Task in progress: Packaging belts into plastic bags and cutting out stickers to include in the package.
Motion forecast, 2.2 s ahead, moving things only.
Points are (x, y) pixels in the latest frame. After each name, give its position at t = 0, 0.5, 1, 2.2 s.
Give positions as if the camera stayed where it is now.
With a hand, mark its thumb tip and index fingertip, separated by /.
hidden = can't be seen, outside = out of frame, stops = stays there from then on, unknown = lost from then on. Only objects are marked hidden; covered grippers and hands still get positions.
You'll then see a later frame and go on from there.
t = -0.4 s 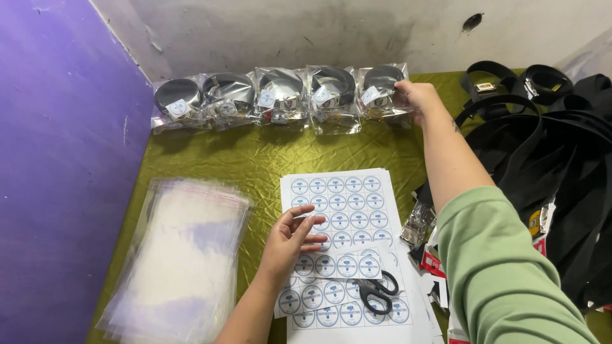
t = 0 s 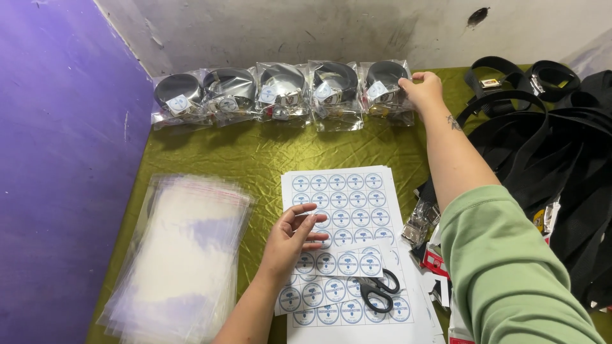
coiled black belt in clear plastic bag: (386, 91) (386, 92) (385, 89) (393, 124)
left hand: (314, 216)/(317, 207) (316, 218)/(317, 209) (318, 216)/(319, 208) (322, 228)/(324, 206)
right hand: (398, 83)/(412, 80) (405, 71)/(407, 70) (385, 103)/(386, 75) outside

